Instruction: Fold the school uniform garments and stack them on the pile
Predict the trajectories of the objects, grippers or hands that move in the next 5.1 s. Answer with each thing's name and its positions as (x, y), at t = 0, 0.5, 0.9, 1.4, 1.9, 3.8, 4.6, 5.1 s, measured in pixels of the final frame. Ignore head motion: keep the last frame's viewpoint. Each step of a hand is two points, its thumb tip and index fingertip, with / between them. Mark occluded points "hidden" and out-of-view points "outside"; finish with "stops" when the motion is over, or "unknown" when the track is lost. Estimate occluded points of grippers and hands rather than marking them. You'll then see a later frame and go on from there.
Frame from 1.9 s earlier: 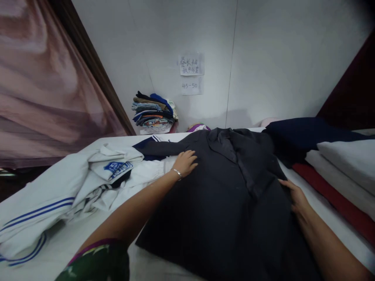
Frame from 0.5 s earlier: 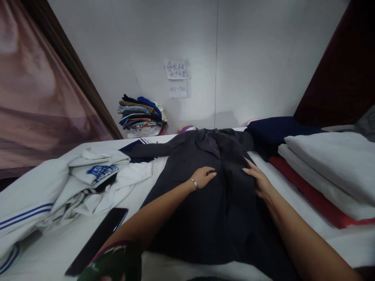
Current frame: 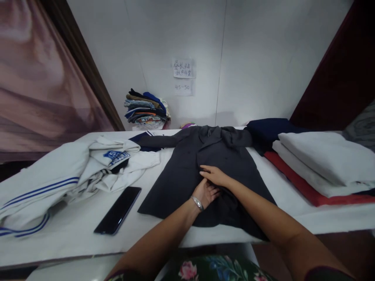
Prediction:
left hand: (206, 176)/(216, 178) (210, 178)/(220, 184) (224, 186)/(222, 184) (219, 189)/(224, 190) (243, 255)/(250, 246) (196, 182)/(190, 169) (194, 180)/(190, 171) (190, 179)/(186, 170)
right hand: (204, 171)/(201, 166) (238, 211)/(232, 195) (220, 227)/(209, 211) (246, 195)/(240, 188) (225, 210)/(211, 187) (201, 142)/(203, 136) (235, 202)/(230, 191) (263, 200)/(264, 189)

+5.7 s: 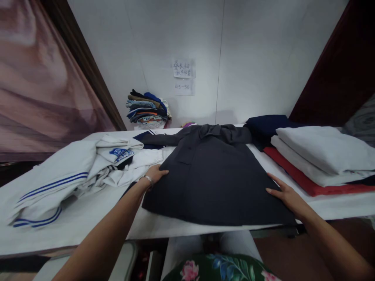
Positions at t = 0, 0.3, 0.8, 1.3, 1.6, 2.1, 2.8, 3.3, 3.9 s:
left hand: (169, 173)/(166, 172) (166, 181)/(162, 178) (211, 171)/(207, 162) stops
right hand: (266, 188)/(267, 175) (269, 196)/(266, 182) (245, 148)/(247, 142) (234, 140)/(234, 142) (230, 134)/(232, 134) (229, 130)/(230, 130) (234, 151)/(232, 148) (238, 156)/(241, 151) (224, 147)/(226, 142)

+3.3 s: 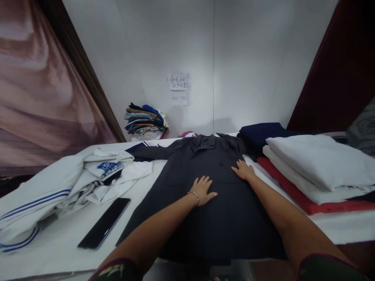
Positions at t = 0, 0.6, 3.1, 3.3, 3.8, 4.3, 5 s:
dark gray blazer: (206, 183) (206, 181) (193, 182) (195, 180) (194, 178) (194, 183) (191, 181)
left hand: (216, 193)/(212, 181) (205, 182)/(199, 174) (157, 158)/(157, 164) (155, 169)/(154, 175) (147, 200)/(146, 192) (168, 213)/(167, 206) (190, 239)/(192, 218)
right hand: (230, 167)/(234, 162) (217, 158)/(219, 152) (225, 159)/(233, 151) (231, 173)/(240, 164) (251, 194)/(251, 187) (230, 222)/(225, 207) (218, 200)/(214, 193)

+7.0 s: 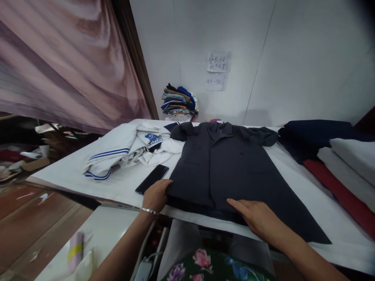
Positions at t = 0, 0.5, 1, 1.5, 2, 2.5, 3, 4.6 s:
left hand: (162, 189)/(172, 181) (164, 208)/(179, 196) (214, 158)/(211, 152) (220, 141)/(215, 141) (219, 138)/(215, 138) (219, 148)/(217, 149) (217, 151)/(214, 152) (220, 148)/(223, 146)
right hand: (247, 211)/(227, 200) (236, 224)/(222, 213) (231, 240)/(221, 217) (265, 177)/(268, 169) (274, 168)/(273, 163) (284, 186)/(289, 177) (294, 200)/(297, 195) (313, 186)/(314, 182)

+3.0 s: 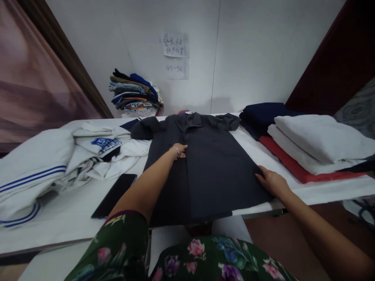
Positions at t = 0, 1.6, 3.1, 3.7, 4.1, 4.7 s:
left hand: (189, 145)/(186, 147) (191, 141)/(194, 139) (195, 142)/(194, 134) (153, 153)/(146, 149) (152, 155)/(148, 157) (182, 164)/(181, 157)
right hand: (256, 173)/(257, 167) (267, 158)/(267, 155) unknown

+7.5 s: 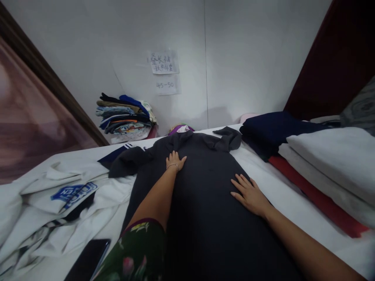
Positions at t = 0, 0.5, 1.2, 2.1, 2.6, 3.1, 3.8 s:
left hand: (186, 156)/(178, 153) (200, 172)/(195, 164) (178, 154)/(171, 147) (206, 173)/(197, 164) unknown

